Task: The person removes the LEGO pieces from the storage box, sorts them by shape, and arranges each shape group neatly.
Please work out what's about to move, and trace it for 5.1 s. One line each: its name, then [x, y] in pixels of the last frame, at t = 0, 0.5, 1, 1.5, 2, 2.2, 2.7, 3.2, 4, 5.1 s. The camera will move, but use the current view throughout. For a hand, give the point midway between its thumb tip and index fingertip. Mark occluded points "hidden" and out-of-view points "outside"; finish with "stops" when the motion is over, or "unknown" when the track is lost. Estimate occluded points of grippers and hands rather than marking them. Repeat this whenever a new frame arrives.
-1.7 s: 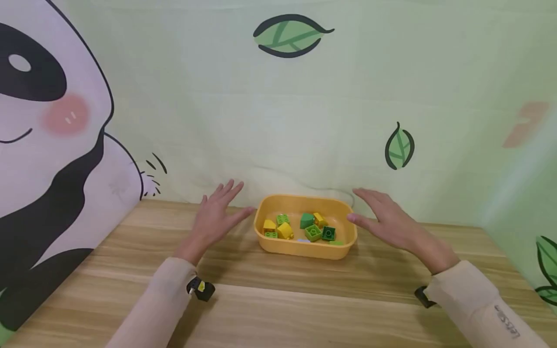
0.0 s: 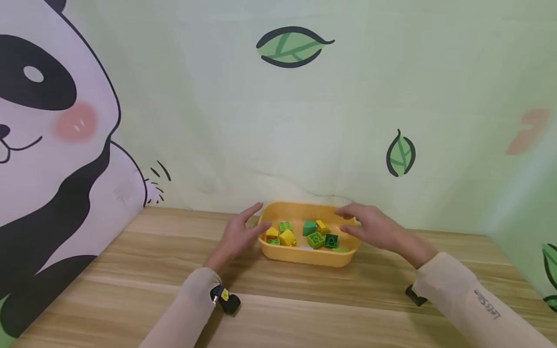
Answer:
dark green curved brick: [332, 241] [332, 241] [332, 241] [332, 241] [332, 241] [332, 240] [332, 239] [331, 232] [325, 223] [311, 229]
right hand: [330, 217] [327, 222] [324, 223] [323, 230] [322, 234] [322, 234] [322, 235] [323, 230] [320, 221] [307, 227]

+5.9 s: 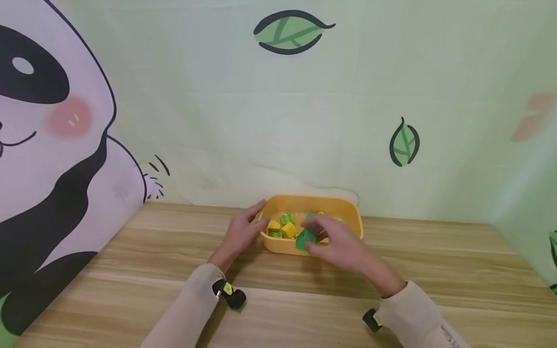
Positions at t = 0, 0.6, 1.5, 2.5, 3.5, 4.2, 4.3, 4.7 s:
dark green curved brick: [305, 240] [296, 254] [277, 271] [269, 274] stops
right hand: [297, 232] [286, 248] [270, 264] [260, 267] [264, 266] [292, 224] [295, 220] [304, 211]

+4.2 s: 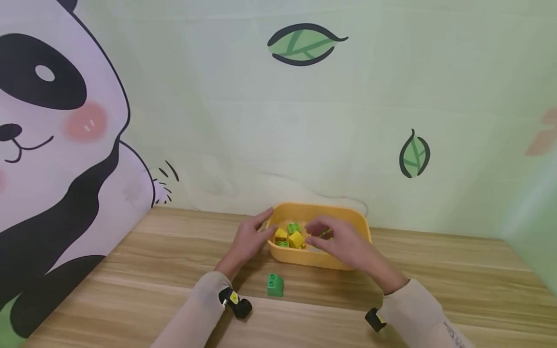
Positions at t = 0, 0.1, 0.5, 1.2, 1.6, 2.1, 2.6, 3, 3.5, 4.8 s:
dark green curved brick: [318, 228] [318, 228] [318, 228] [318, 229] [321, 230] [323, 231] [322, 229] [318, 224] [316, 230] [312, 268]
right hand: [300, 232] [303, 228] [311, 219] [312, 223] [312, 225] [314, 225] [312, 222] [310, 219] [308, 224] [303, 260]

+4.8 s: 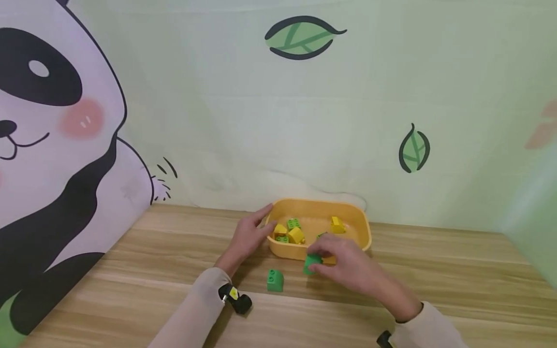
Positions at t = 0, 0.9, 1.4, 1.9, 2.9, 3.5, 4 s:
dark green curved brick: [312, 264] [310, 282] [311, 283] [310, 283] [305, 284] stops
right hand: [302, 256] [300, 272] [301, 274] [302, 277] [298, 274] stops

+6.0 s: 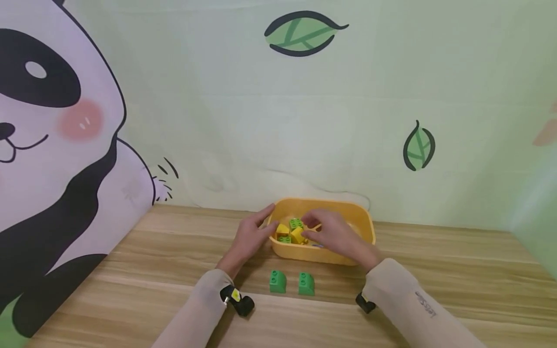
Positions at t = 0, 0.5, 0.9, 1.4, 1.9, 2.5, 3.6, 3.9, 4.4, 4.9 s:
yellow curved brick: [298, 235] [298, 235] [298, 235] [301, 232] [310, 224] [320, 233] [330, 260] [332, 268] [331, 284] [330, 289]
right hand: [297, 224] [292, 226] [291, 228] [294, 222] [304, 216] [315, 226] [327, 253] [329, 262] [328, 276] [328, 282]

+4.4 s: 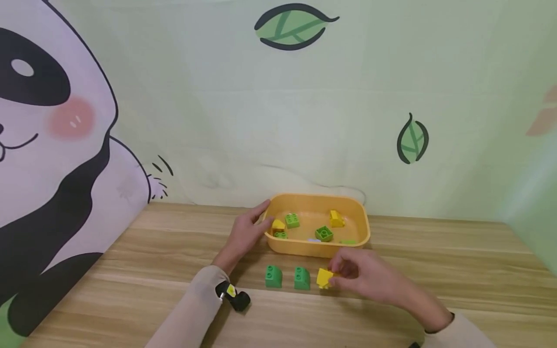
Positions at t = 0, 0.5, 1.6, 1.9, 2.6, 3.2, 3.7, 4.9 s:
right hand: [323, 270] [323, 277] [323, 267] [325, 270] [323, 273] [322, 273] [330, 271] [329, 213]

